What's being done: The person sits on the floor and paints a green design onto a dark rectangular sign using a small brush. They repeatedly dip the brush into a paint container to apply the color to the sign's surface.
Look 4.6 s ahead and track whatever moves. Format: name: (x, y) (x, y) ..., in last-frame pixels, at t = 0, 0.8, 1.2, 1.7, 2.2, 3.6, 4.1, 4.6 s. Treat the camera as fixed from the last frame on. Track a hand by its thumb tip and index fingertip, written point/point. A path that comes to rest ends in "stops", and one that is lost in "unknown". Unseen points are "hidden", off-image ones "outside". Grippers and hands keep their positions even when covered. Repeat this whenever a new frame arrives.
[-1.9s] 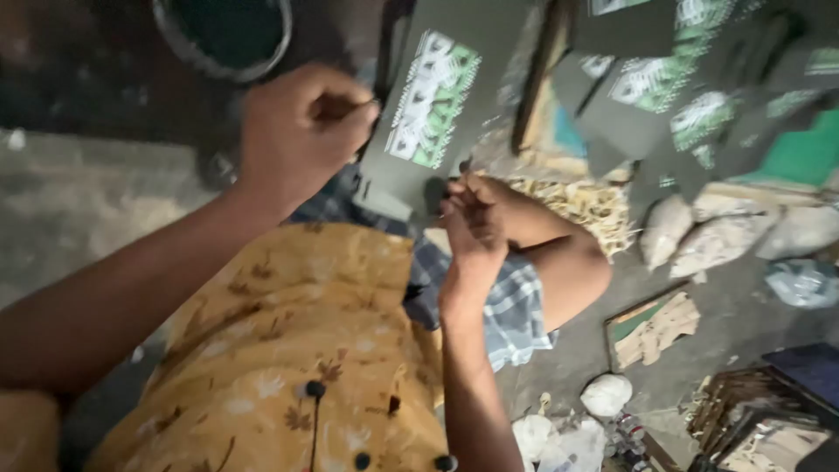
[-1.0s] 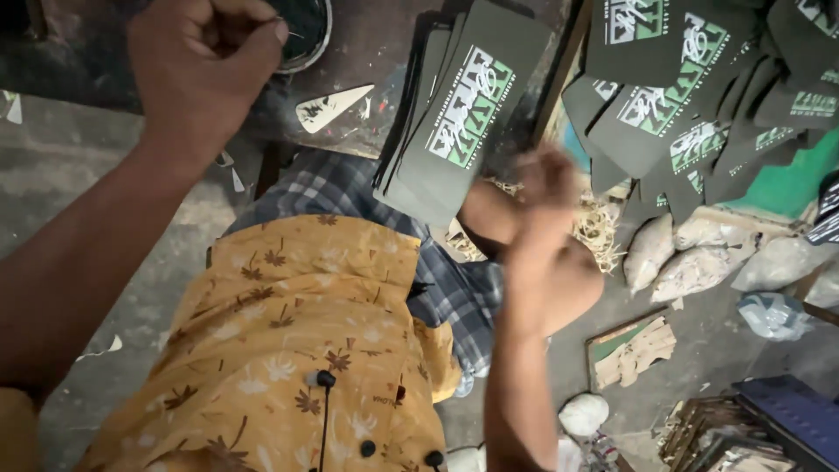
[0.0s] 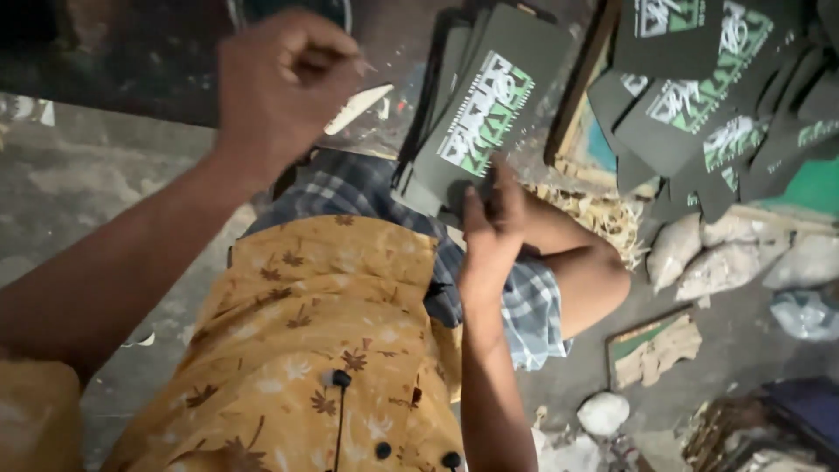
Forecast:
small thin brush: (367, 66) (470, 102) (469, 102) (466, 109) (468, 102) (312, 1) (484, 86) (485, 86)
left hand: (355, 62)/(352, 50) (466, 103)/(457, 99) (462, 100)/(455, 99) (459, 109)/(452, 105) (464, 102)/(454, 100) (293, 11)/(290, 4) (480, 81)/(468, 79) (480, 80)/(468, 80)
right hand: (472, 197)/(509, 158) (461, 197)/(484, 154) (459, 198)/(483, 153) (461, 196)/(484, 153) (460, 197)/(485, 152) (467, 205)/(490, 164) (455, 207)/(477, 161) (455, 204)/(479, 158)

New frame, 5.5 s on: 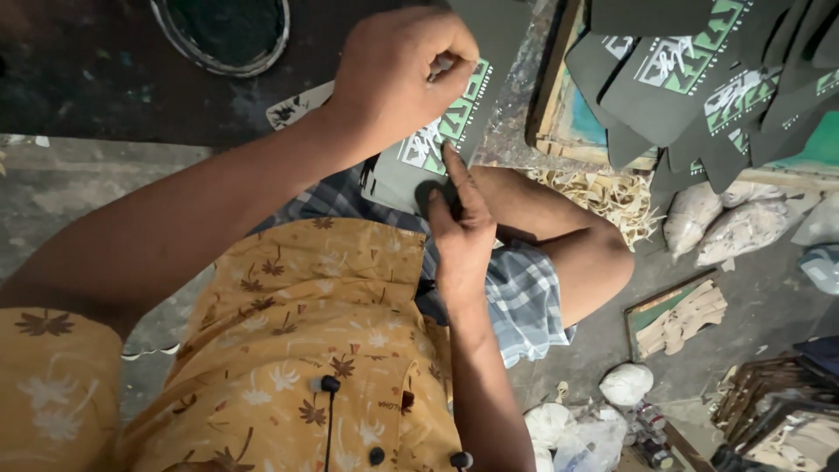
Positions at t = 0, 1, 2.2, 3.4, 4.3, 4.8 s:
small thin brush: (478, 63) (479, 61) hidden (482, 60) (467, 49) (425, 118)
dark sign with green and white print: (448, 111) (450, 108) (445, 115) (453, 111) (453, 104) (464, 90)
left hand: (468, 59)/(464, 59) (467, 57)/(462, 59) (211, 1)/(201, 10) (474, 55)/(467, 57) (455, 48)/(448, 55) (418, 121)/(410, 120)
right hand: (432, 199)/(451, 147) (433, 196)/(452, 147) (435, 207)/(451, 157) (436, 196)/(455, 147) (434, 191)/(455, 143) (434, 182)/(460, 134)

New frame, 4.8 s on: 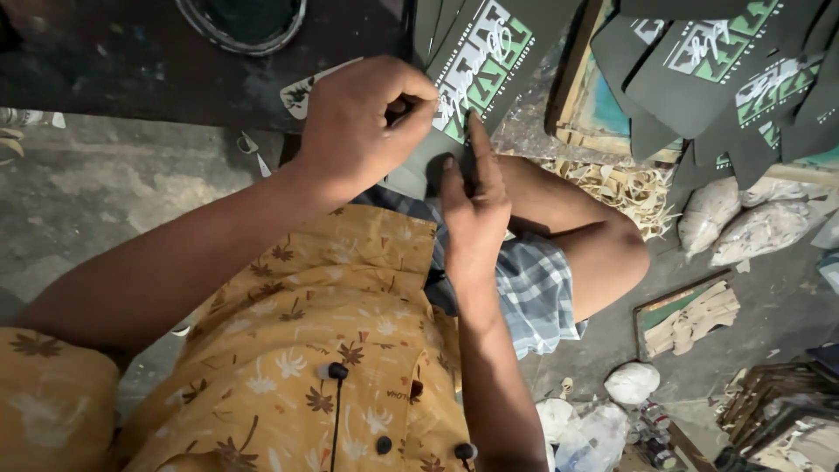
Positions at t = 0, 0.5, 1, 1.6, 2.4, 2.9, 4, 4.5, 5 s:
small thin brush: (440, 100) (442, 98) (441, 106) (443, 103) (440, 84) (440, 85) (437, 88) (438, 86) (375, 34)
left hand: (433, 102)/(425, 100) (434, 98)/(425, 101) (433, 100)/(425, 102) (434, 98)/(425, 101) (434, 82)/(424, 81) (437, 82)/(425, 83) (432, 84)/(424, 86) (434, 84)/(421, 85) (363, 34)/(356, 27)
right hand: (447, 168)/(476, 119) (448, 168)/(479, 118) (450, 168)/(478, 118) (448, 167)/(478, 115) (451, 165)/(479, 116) (451, 167)/(480, 115) (450, 168)/(477, 116) (451, 166)/(478, 114) (536, 165)/(560, 113)

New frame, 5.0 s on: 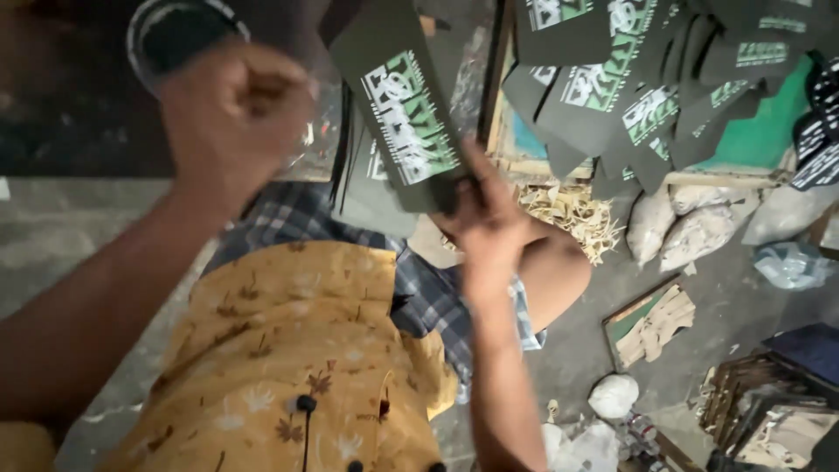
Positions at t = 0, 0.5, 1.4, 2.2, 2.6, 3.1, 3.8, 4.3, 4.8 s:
small thin brush: (319, 87) (256, 88) (205, 59) (368, 120) (371, 124) (369, 127) (368, 131) (346, 116) (254, 139)
dark sign with print and orange tab: (372, 157) (372, 157) (338, 131) (383, 124) (386, 125) stops
left hand: (308, 87)/(301, 81) (235, 80)/(228, 80) (194, 65)/(184, 65) (362, 123)/(356, 122) (364, 125)/(358, 124) (363, 125)/(355, 127) (362, 129)/(355, 127) (338, 120)/(327, 113) (238, 130)/(231, 126)
right hand: (471, 186)/(484, 141) (476, 159)/(494, 136) (384, 228)/(416, 165) (382, 228)/(411, 162) (382, 226)/(412, 161) (382, 226)/(410, 161) (383, 226)/(411, 160) (381, 227)/(410, 163) (385, 234)/(418, 161)

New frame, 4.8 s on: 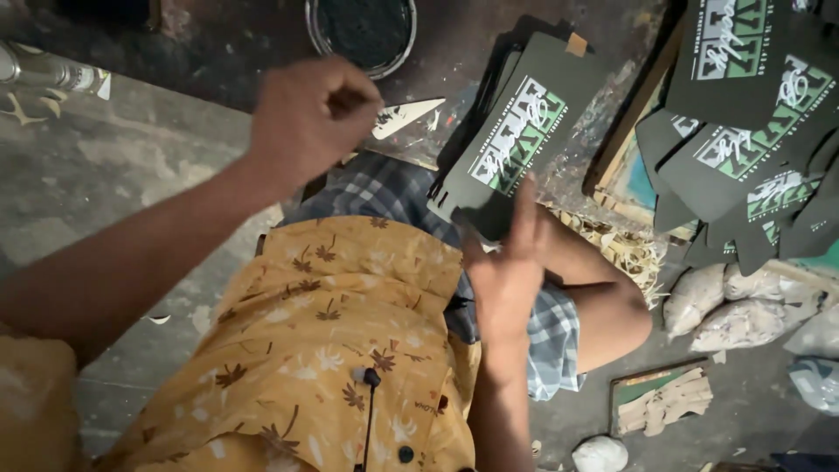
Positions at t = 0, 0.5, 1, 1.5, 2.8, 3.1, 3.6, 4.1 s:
small thin brush: (384, 108) (377, 110) (342, 45) (372, 12) (495, 124) stops
dark sign with print and orange tab: (518, 136) (518, 136) (518, 136) (518, 136) (528, 115) stops
left hand: (373, 94)/(368, 88) (372, 109)/(362, 100) (335, 62)/(328, 52) (361, 19)/(356, 15) (491, 127)/(494, 115) (485, 129)/(481, 127) (490, 132)/(471, 132) (493, 130)/(470, 132)
right hand: (473, 237)/(533, 178) (381, 195)/(377, 136) (366, 195)/(373, 140) (470, 253)/(486, 224) (473, 211)/(489, 192) (470, 212)/(487, 193) (469, 208)/(480, 181) (469, 208)/(479, 181)

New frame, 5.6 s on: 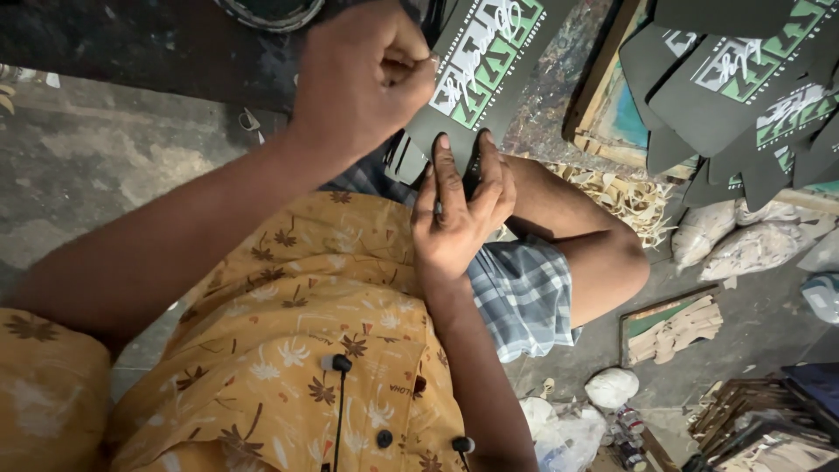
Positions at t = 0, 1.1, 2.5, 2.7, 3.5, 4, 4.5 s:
small thin brush: (434, 60) (443, 69) (509, 32) (512, 33) (506, 19) (381, 0) outside
dark sign with print and orange tab: (488, 58) (490, 59) (473, 89) (473, 88) (481, 86) (511, 73) hidden
left hand: (431, 60)/(413, 64) (445, 67)/(414, 69) (505, 31)/(488, 28) (508, 32)/(489, 31) (503, 28)/(468, 29) outside outside
right hand: (436, 175)/(441, 141) (438, 177)/(443, 143) (431, 196)/(434, 169) (431, 195)/(436, 169) (452, 209)/(457, 181) (542, 171)/(559, 138) (728, 168)/(722, 136)

